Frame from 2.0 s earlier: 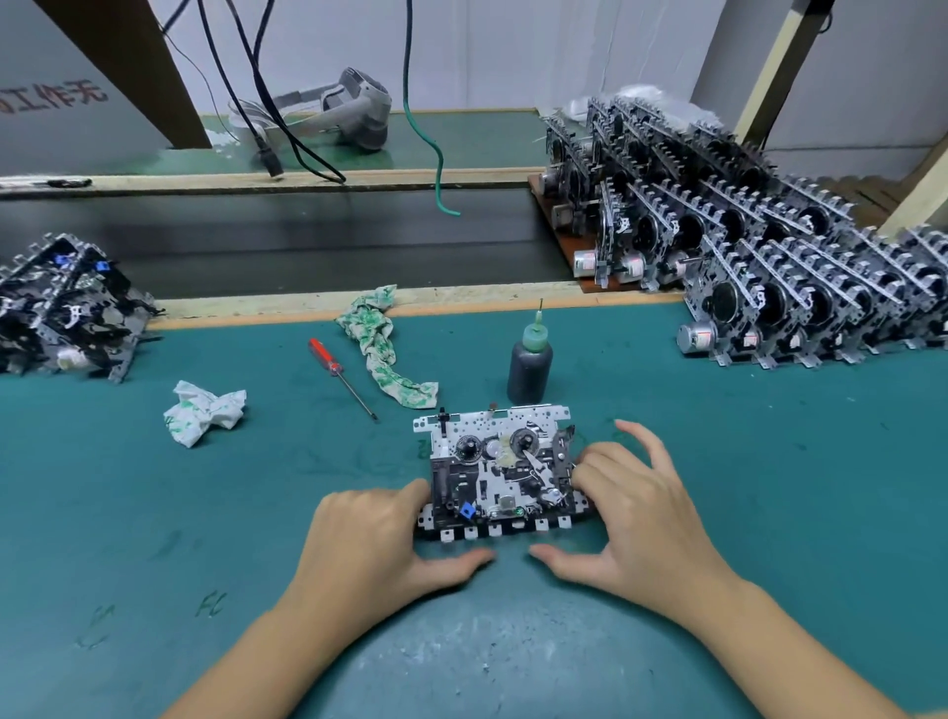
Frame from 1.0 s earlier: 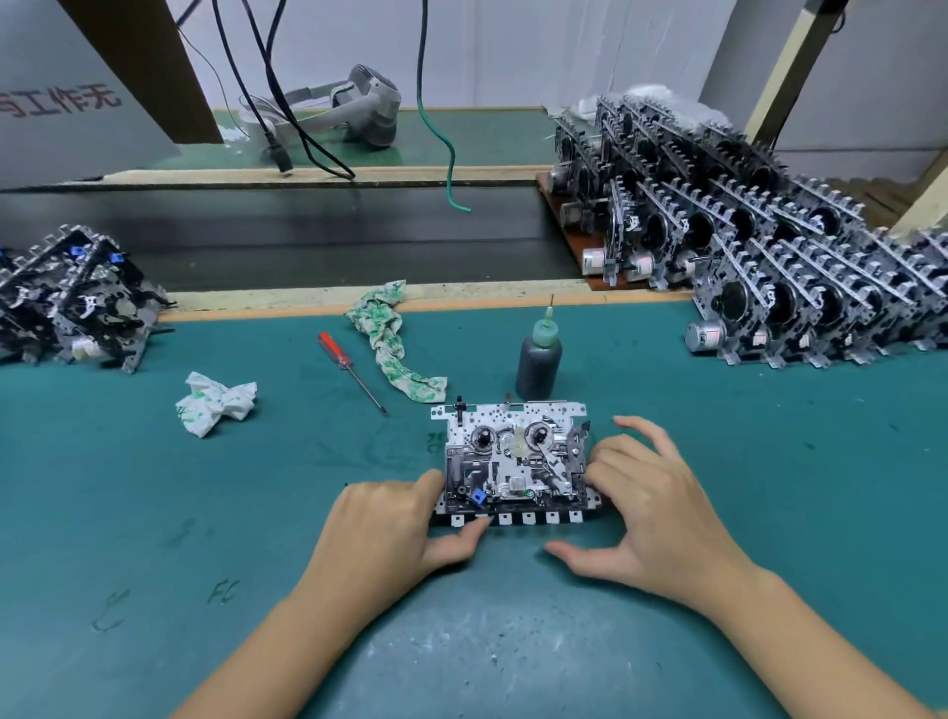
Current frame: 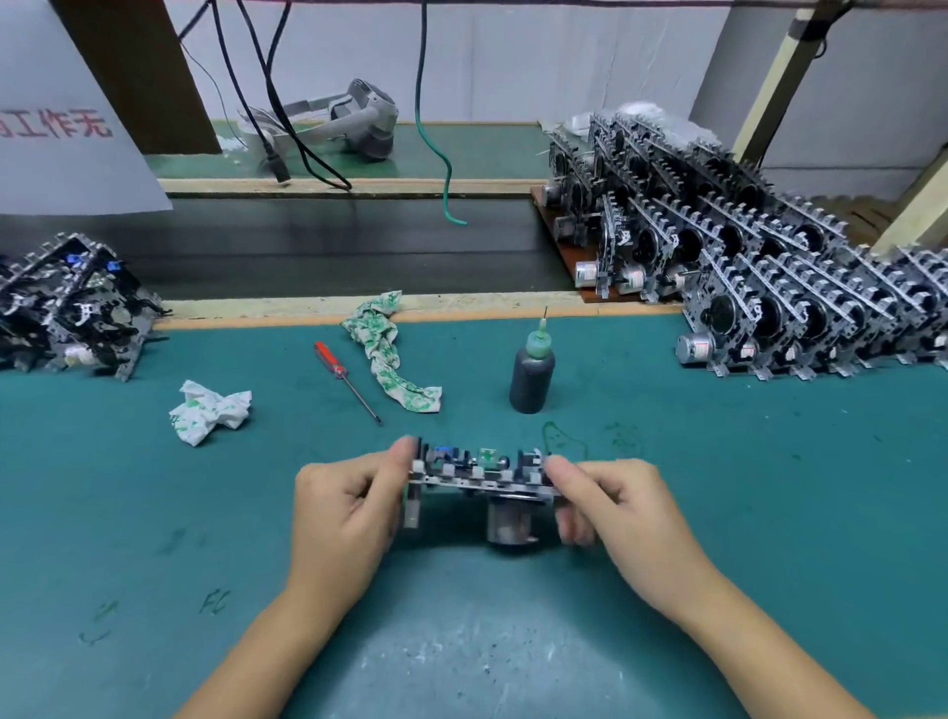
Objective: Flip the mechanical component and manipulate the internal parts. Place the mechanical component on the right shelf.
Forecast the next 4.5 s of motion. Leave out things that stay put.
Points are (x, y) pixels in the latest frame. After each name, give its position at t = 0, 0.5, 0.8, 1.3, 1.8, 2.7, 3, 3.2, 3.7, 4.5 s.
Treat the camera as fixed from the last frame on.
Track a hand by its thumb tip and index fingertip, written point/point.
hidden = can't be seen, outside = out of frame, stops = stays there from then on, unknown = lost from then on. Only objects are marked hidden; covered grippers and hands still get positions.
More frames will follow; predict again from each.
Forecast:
metal cassette mechanism with motor: (481, 486) (464, 487) (474, 486) (486, 484) (486, 485) (487, 487) (483, 488) (462, 487) (502, 489) (675, 320)
left hand: (408, 441)/(390, 519) (378, 425)/(358, 515) (469, 425)/(460, 414) (513, 454)/(525, 442) (501, 456)/(525, 430) (509, 458)/(526, 434) (510, 461)/(527, 430) (461, 452)/(466, 430) (486, 442)/(484, 434) (666, 341)/(647, 316)
right hand: (547, 464)/(565, 539) (522, 438)/(565, 530) (500, 501)/(506, 445) (488, 496)/(498, 451) (493, 494)/(494, 450) (551, 476)/(550, 499) (553, 443)/(553, 453) (476, 467)/(516, 443) (502, 464)/(560, 469) (679, 262)/(703, 295)

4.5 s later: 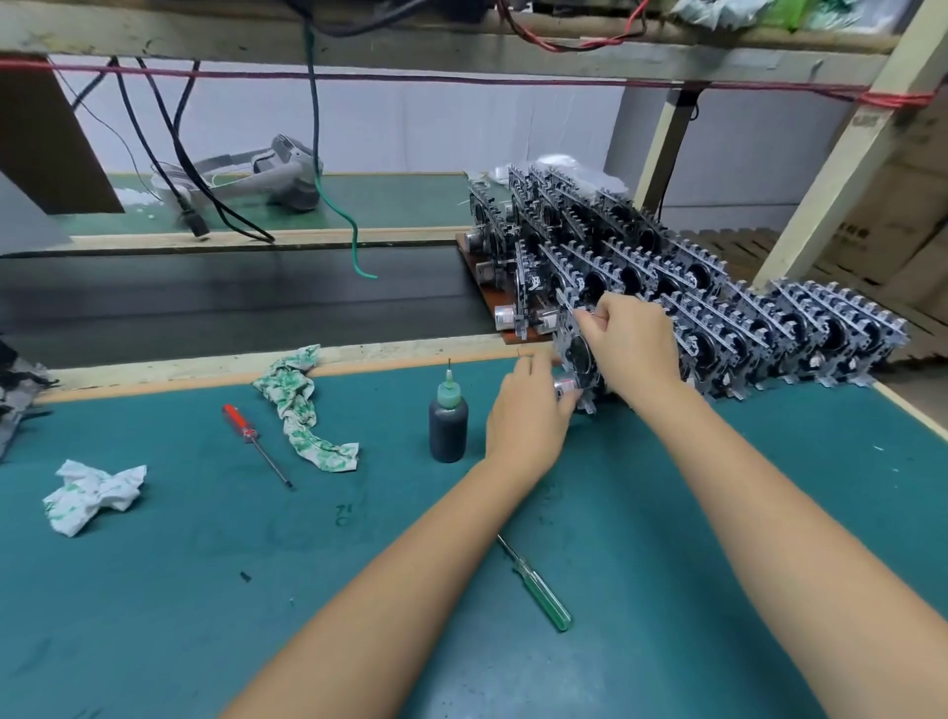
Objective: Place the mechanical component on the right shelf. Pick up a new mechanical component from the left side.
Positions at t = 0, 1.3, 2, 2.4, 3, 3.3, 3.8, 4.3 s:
metal cassette mechanism with motor: (18, 403) outside outside (228, 461) (385, 565) (379, 557) stops
left hand: (574, 380)/(557, 357) (14, 370)/outside outside (209, 418)/(168, 449) (386, 644)/(342, 602) (370, 663)/(327, 480) (376, 659)/(344, 487) (371, 649)/(345, 488)
right hand: (580, 305)/(602, 335) (153, 413)/(171, 414) (52, 389)/(47, 365) (262, 437)/(261, 419) (435, 542)/(455, 539) (446, 563)/(458, 546) (469, 552)/(451, 541) (459, 445)/(473, 419)

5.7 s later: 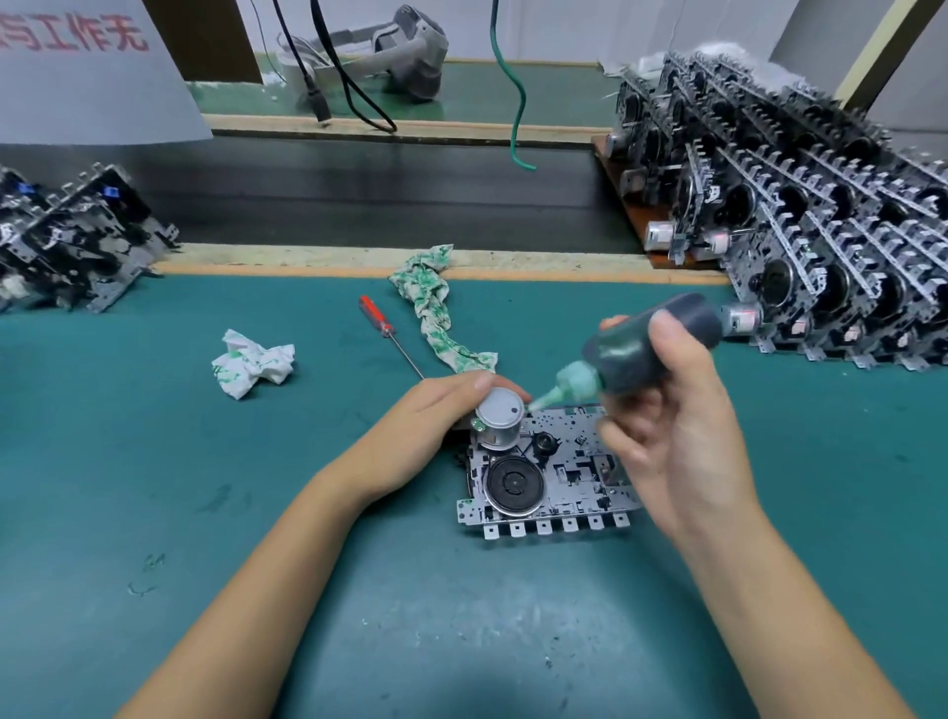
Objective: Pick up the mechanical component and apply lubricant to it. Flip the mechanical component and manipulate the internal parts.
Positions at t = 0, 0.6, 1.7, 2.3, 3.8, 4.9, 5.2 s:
metal cassette mechanism with motor: (542, 468) (521, 485) (547, 468) (549, 463) (484, 421) (537, 457) (539, 463)
lubricant bottle with green cap: (640, 350) (548, 411) (696, 333) (702, 331) (624, 383) (610, 343) (606, 362)
left hand: (500, 376)/(530, 404) (492, 378)/(527, 399) (500, 378)/(512, 392) (540, 409)/(504, 395) (513, 420)/(554, 414) (531, 410)/(506, 377) (537, 431)/(520, 390)
right hand: (636, 320)/(606, 332) (525, 394)/(519, 412) (731, 285)/(684, 315) (740, 287)/(690, 306) (616, 350)/(600, 358) (574, 360)/(611, 328) (580, 358)/(631, 327)

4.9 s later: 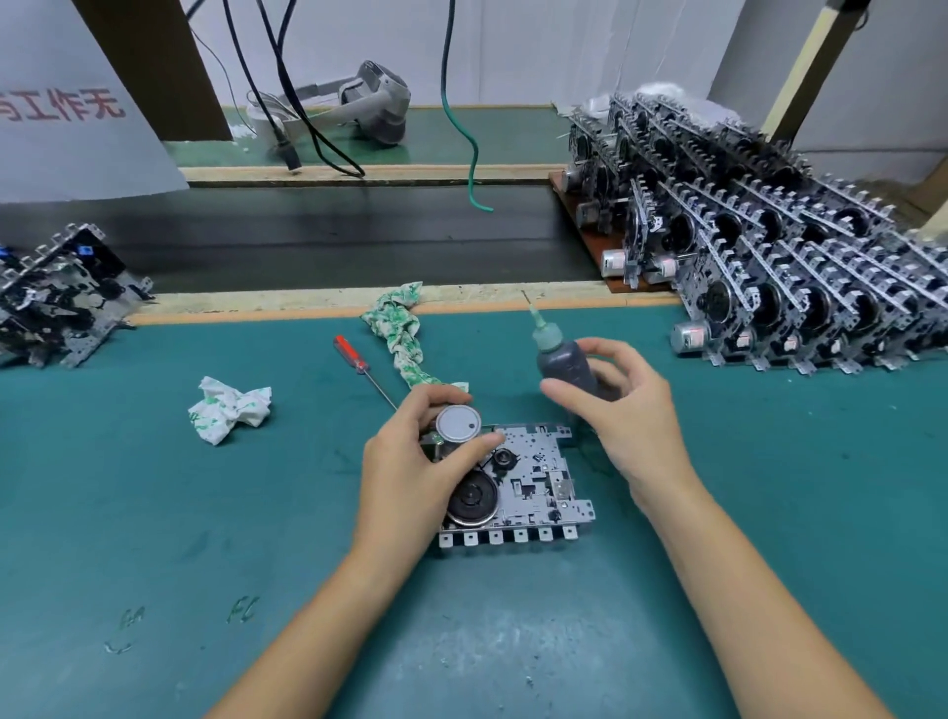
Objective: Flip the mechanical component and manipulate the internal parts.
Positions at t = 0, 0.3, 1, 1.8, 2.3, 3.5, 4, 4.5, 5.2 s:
metal cassette mechanism with motor: (508, 480) (511, 486) (500, 489) (499, 483) (495, 490) (506, 491) (496, 486) (524, 507) (522, 498)
green-handled screwdriver: hidden hidden hidden (630, 455) (637, 540) (672, 564) (626, 461) (669, 477) (669, 477)
left hand: (500, 435)/(474, 406) (507, 456)/(489, 418) (462, 391)/(492, 407) (466, 411)/(552, 444) (449, 415)/(542, 454) (462, 423)/(542, 446) (427, 399)/(539, 448) (453, 381)/(526, 488) (526, 568)/(439, 580)
right hand: (537, 386)/(569, 353) (544, 383)/(588, 352) (509, 592)/(490, 464) (588, 440)/(604, 452) (547, 491)/(582, 550) (542, 493)/(625, 540) (598, 434)/(599, 478) (576, 557)/(621, 511) (557, 570)/(619, 540)

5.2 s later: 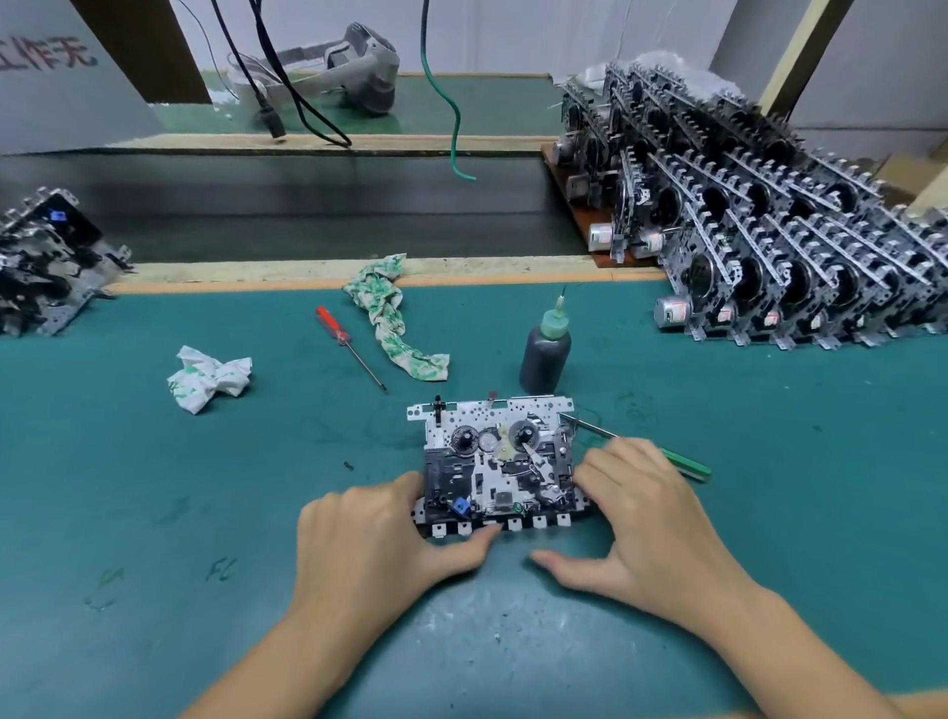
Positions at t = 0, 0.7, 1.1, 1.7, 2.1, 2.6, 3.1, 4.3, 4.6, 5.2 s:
metal cassette mechanism with motor: (496, 465) (509, 470) (511, 471) (507, 469) (508, 473) (506, 473) (505, 477) (516, 487) stops
left hand: (496, 532)/(413, 543) (487, 553)/(412, 545) (505, 570)/(412, 544) (507, 564)/(421, 525) (494, 561)/(421, 534) (475, 527)/(399, 538) (494, 536)/(431, 536) (529, 458)/(544, 434) (530, 454)/(552, 434) (528, 455)/(551, 429)
right hand: (529, 534)/(591, 507) (545, 511)/(603, 504) (545, 515)/(607, 507) (536, 509)/(599, 511) (533, 520)/(603, 514) (537, 546)/(604, 518) (547, 507)/(601, 519) (515, 503)/(520, 451) (505, 511)/(521, 449) (542, 509)/(556, 456)

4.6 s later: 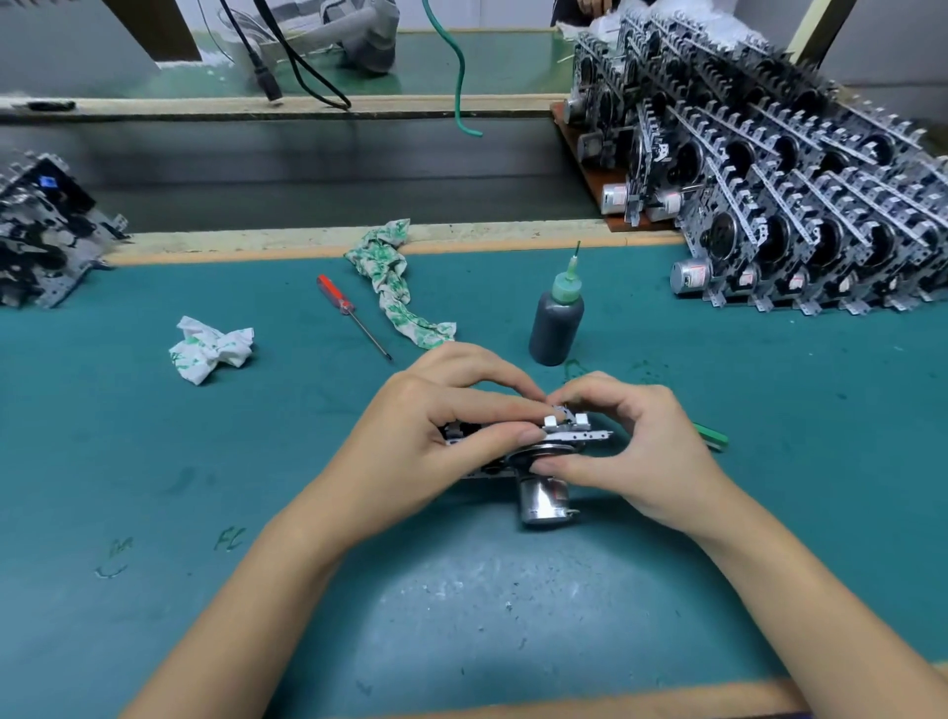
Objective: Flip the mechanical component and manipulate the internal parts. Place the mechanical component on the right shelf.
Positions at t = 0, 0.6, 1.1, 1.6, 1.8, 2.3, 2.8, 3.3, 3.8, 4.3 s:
metal cassette mechanism with motor: (530, 452) (529, 453) (531, 456) (583, 449) (809, 449) outside outside outside outside hidden
left hand: (542, 420)/(565, 400) (540, 421)/(564, 394) (544, 426)/(564, 402) (581, 348)/(596, 346) (752, 367)/(749, 359) outside outside outside outside (283, 391)/(285, 448)
right hand: (515, 480)/(532, 417) (554, 478)/(568, 425) (580, 446)/(580, 425) (585, 418)/(652, 433) (799, 401)/(865, 445) outside outside outside outside (292, 402)/(314, 432)

